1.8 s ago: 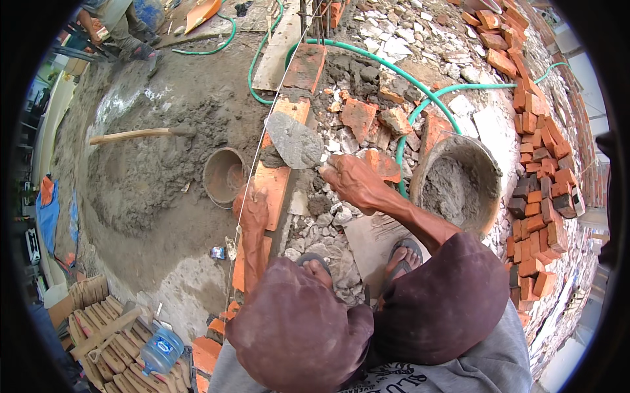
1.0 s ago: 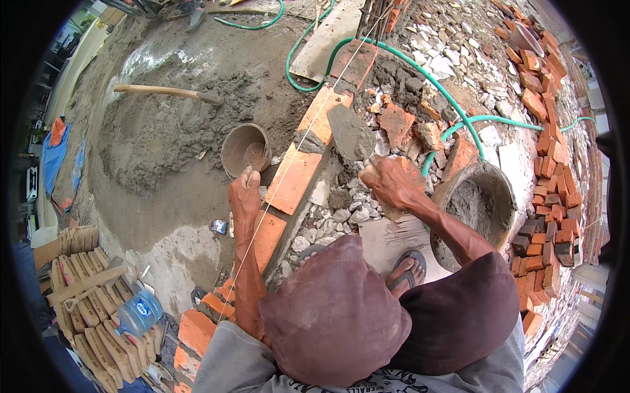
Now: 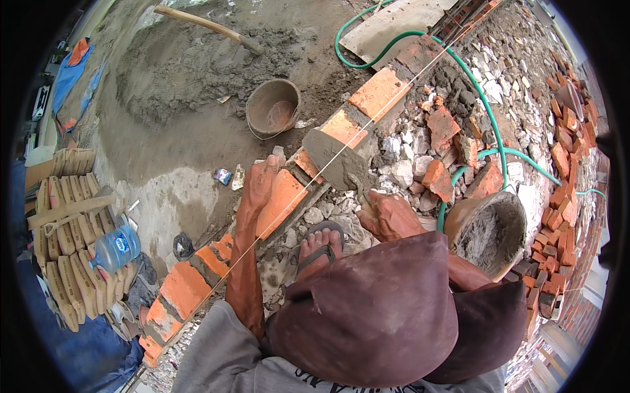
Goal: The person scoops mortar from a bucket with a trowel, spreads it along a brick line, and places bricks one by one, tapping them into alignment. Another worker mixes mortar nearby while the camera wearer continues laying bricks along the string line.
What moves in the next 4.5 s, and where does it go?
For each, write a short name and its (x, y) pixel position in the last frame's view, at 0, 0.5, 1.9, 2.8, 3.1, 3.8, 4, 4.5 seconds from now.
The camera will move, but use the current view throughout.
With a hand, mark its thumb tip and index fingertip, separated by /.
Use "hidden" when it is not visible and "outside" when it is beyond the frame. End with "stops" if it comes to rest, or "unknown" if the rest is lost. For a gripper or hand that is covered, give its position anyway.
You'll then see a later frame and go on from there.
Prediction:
wooden-handled steel trowel: (339, 164) (530, 237) (447, 114) (504, 229) (494, 241) (457, 234) (465, 231) (486, 197)
bucket of mortar: (486, 233) (486, 233) (486, 233) (481, 239) (483, 242) (492, 234) (488, 220) (484, 209)
left hand: (334, 243)/(326, 238) (361, 166)/(352, 146) (346, 146)/(340, 123) (499, 180)/(480, 180) (512, 195)/(496, 194) (532, 208)/(513, 201) (527, 181)/(507, 178) (368, 101)/(342, 90)
right hand: (363, 215)/(373, 206) (549, 273)/(549, 279) (460, 141)/(451, 145) (500, 267)/(505, 268) (489, 289)/(498, 279) (451, 259)/(451, 260) (464, 262)/(452, 264) (505, 232)/(495, 245)

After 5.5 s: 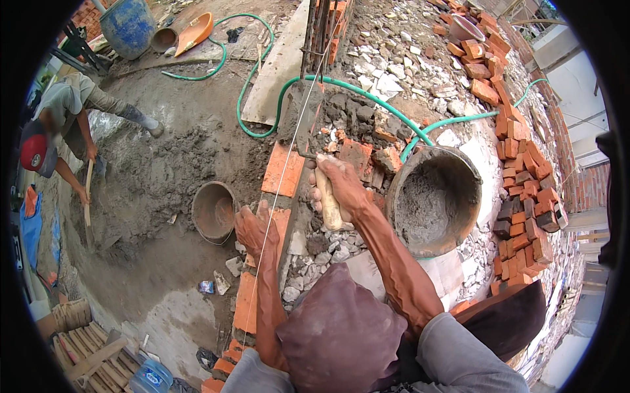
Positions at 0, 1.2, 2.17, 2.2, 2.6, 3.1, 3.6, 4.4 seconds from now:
wooden-handled steel trowel: (305, 133) (322, 99) (317, 101) (316, 103) (310, 143) (306, 76) (288, 95) (318, 116)
right hand: (320, 160)/(311, 168) (350, 102)/(355, 108) (338, 110)/(347, 112) (336, 112)/(343, 113) (337, 141)/(348, 144) (327, 82)/(335, 78) (316, 136)/(327, 133) (328, 128)/(315, 140)

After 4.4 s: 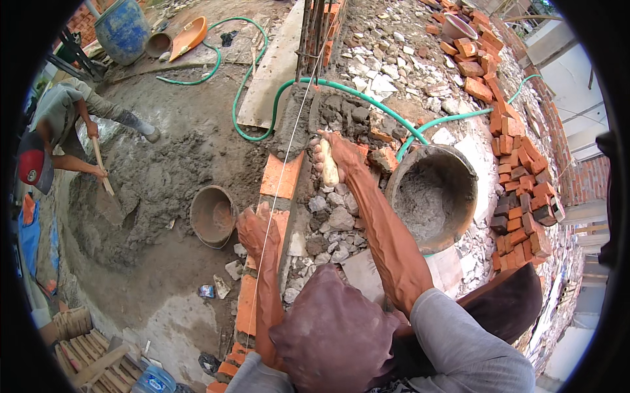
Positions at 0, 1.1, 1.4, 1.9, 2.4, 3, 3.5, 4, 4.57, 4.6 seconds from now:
wooden-handled steel trowel: (314, 118) (332, 166) (317, 149) (349, 135) (439, 179) (419, 243) (434, 231) (449, 227) (440, 226) (445, 226)
bucket of mortar: (432, 197) (432, 197) (432, 197) (432, 197) (430, 197) (446, 211) (442, 208) (445, 212) (435, 199) (432, 198)
left hand: (265, 202)/(251, 213) (266, 203)/(248, 209) (267, 203)/(250, 209) (272, 201)/(253, 203) (407, 146)/(405, 139) (446, 179)/(440, 167) (428, 186)/(421, 168) (439, 190)/(431, 172) (401, 168)/(391, 152) (391, 166)/(380, 151)
right hand: (324, 130)/(312, 142) (329, 210)/(340, 208) (296, 190)/(299, 189) (367, 194)/(375, 194) (443, 219)/(447, 217) (438, 251)/(433, 260) (455, 248)/(458, 251) (475, 254)/(476, 239) (467, 248)/(464, 262) (473, 247)/(471, 261)

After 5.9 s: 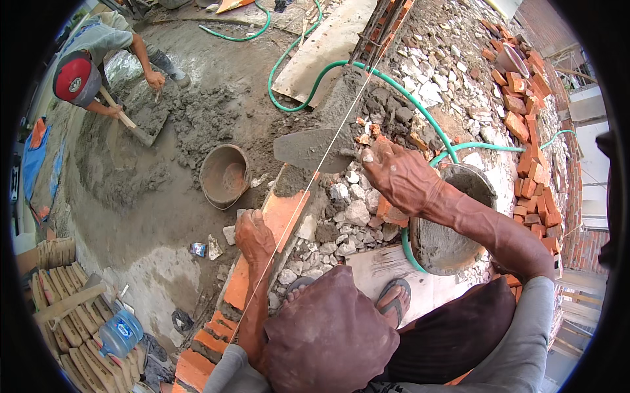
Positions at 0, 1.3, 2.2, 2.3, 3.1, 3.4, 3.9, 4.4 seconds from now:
wooden-handled steel trowel: (317, 150) (294, 170) (348, 245) (399, 238) (452, 253) (444, 256) (430, 244) (282, 220)
bucket of mortar: (453, 218) (453, 218) (453, 218) (453, 218) (472, 250) (466, 234) (450, 224) (450, 224)
left hand: (257, 210)/(253, 212) (241, 231)/(231, 229) (278, 226)/(270, 208) (325, 203)/(321, 186) (484, 242)/(482, 216) (462, 199)/(454, 186) (311, 253)/(301, 245) (241, 279)/(230, 276)
right hand: (376, 174)/(372, 160) (316, 184)/(325, 169) (375, 292)/(374, 280) (430, 291)/(433, 264) (452, 285)/(457, 283) (455, 280)/(449, 285) (475, 269)/(470, 249) (317, 199)/(313, 187)

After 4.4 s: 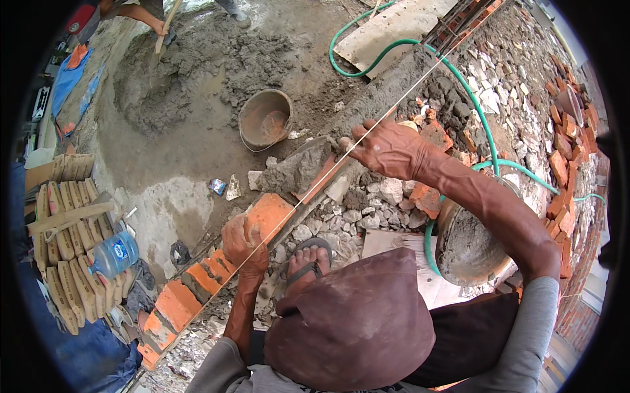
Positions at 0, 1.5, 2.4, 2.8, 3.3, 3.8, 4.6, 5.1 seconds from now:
wooden-handled steel trowel: (317, 172) (303, 220) (357, 95) (285, 182) (394, 161) (300, 210) (376, 145) (304, 194)
left hand: (255, 222)/(245, 216) (242, 219)/(236, 213) (303, 199)/(293, 187) (243, 205)/(229, 203) (251, 206)/(231, 198) (236, 207)/(230, 201) (232, 209)/(231, 204) (229, 210)/(231, 204)
right hand: (359, 160)/(359, 147) (350, 247)/(359, 255) (398, 119)/(401, 113) (339, 209)/(340, 193) (408, 205)/(401, 212) (321, 245)/(324, 245) (402, 178)/(412, 181) (357, 221)/(373, 217)

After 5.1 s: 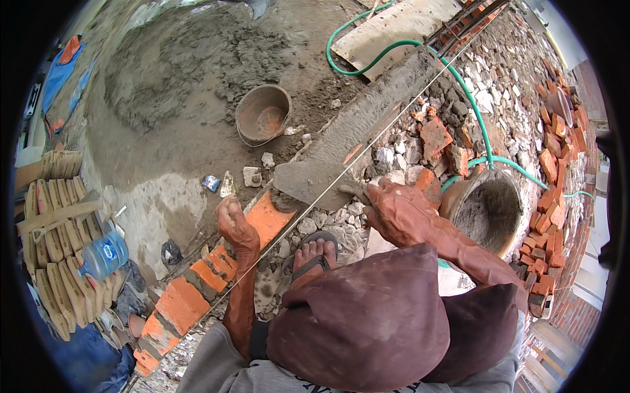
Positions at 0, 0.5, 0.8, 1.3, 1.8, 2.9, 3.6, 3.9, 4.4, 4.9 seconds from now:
wooden-handled steel trowel: (315, 185) (313, 154) (324, 169) (510, 211) (486, 252) (461, 224) (250, 226) (264, 207) (292, 226) (270, 255)
bucket of mortar: (483, 213) (483, 213) (483, 213) (483, 213) (481, 247) (485, 213) stops
left hand: (232, 204)/(233, 198) (228, 205)/(233, 198) (238, 218)/(228, 201) (470, 188)/(455, 158) (501, 239)/(501, 216) (337, 263)/(328, 253) (346, 276)/(337, 257) (347, 277)/(339, 255) (349, 276)/(339, 259) (344, 273)/(337, 249)
right hand: (369, 210)/(383, 207) (346, 168)/(351, 151) (380, 197)/(383, 178) (513, 245)/(519, 248) (478, 286)/(482, 282) (493, 261)/(495, 249) (301, 237)/(288, 211) (319, 237)/(322, 229) (355, 257)/(349, 236) (324, 275)/(315, 262)

